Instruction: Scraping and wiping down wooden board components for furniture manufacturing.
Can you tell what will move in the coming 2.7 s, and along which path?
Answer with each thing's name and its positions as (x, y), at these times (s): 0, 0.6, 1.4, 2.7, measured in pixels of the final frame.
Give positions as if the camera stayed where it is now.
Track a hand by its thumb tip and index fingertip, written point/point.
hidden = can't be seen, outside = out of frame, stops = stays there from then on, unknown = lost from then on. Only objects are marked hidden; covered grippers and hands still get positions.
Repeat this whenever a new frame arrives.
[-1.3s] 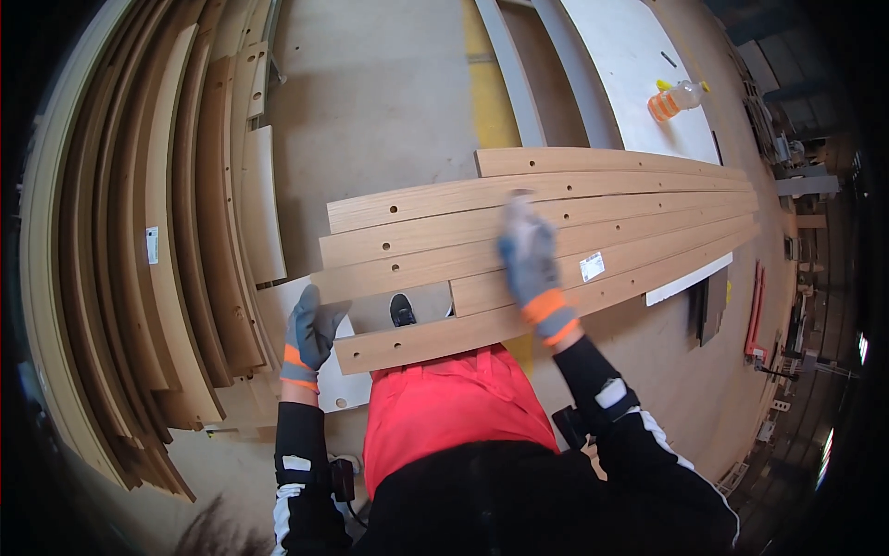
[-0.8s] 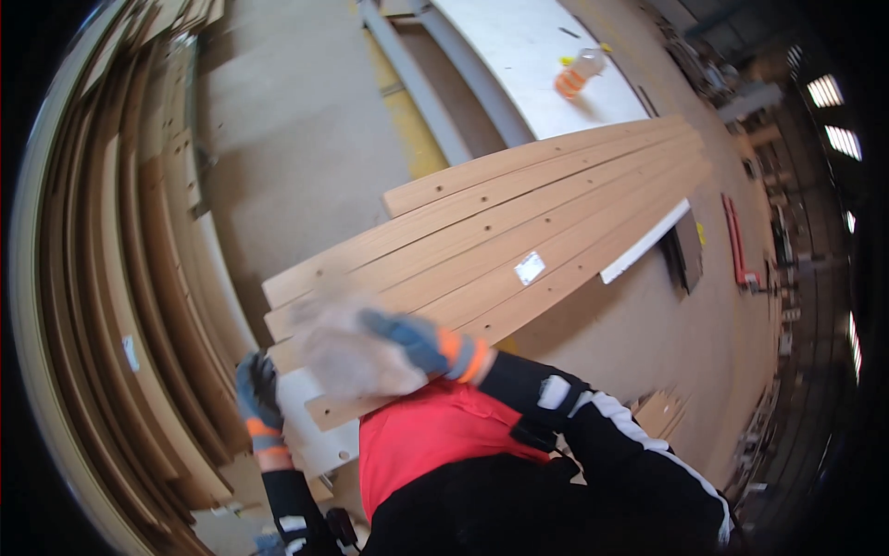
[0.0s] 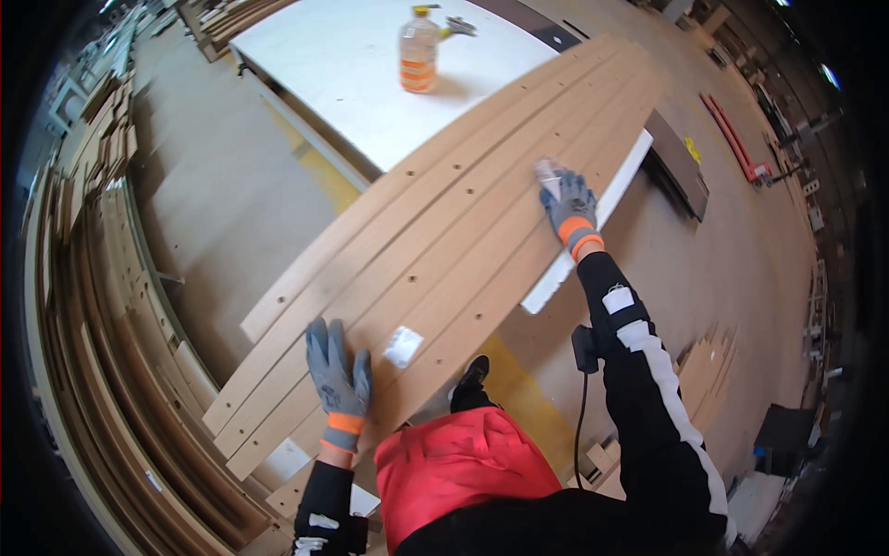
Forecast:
stained pale wiping rag: (550, 178) (472, 239) (541, 171) (538, 58)
left hand: (347, 356)/(322, 325) (352, 280)/(327, 252) (393, 198)/(368, 177) (497, 106)/(479, 98)
right hand: (527, 183)/(532, 173) (479, 250)/(473, 234) (553, 193)/(546, 161) (565, 54)/(565, 47)

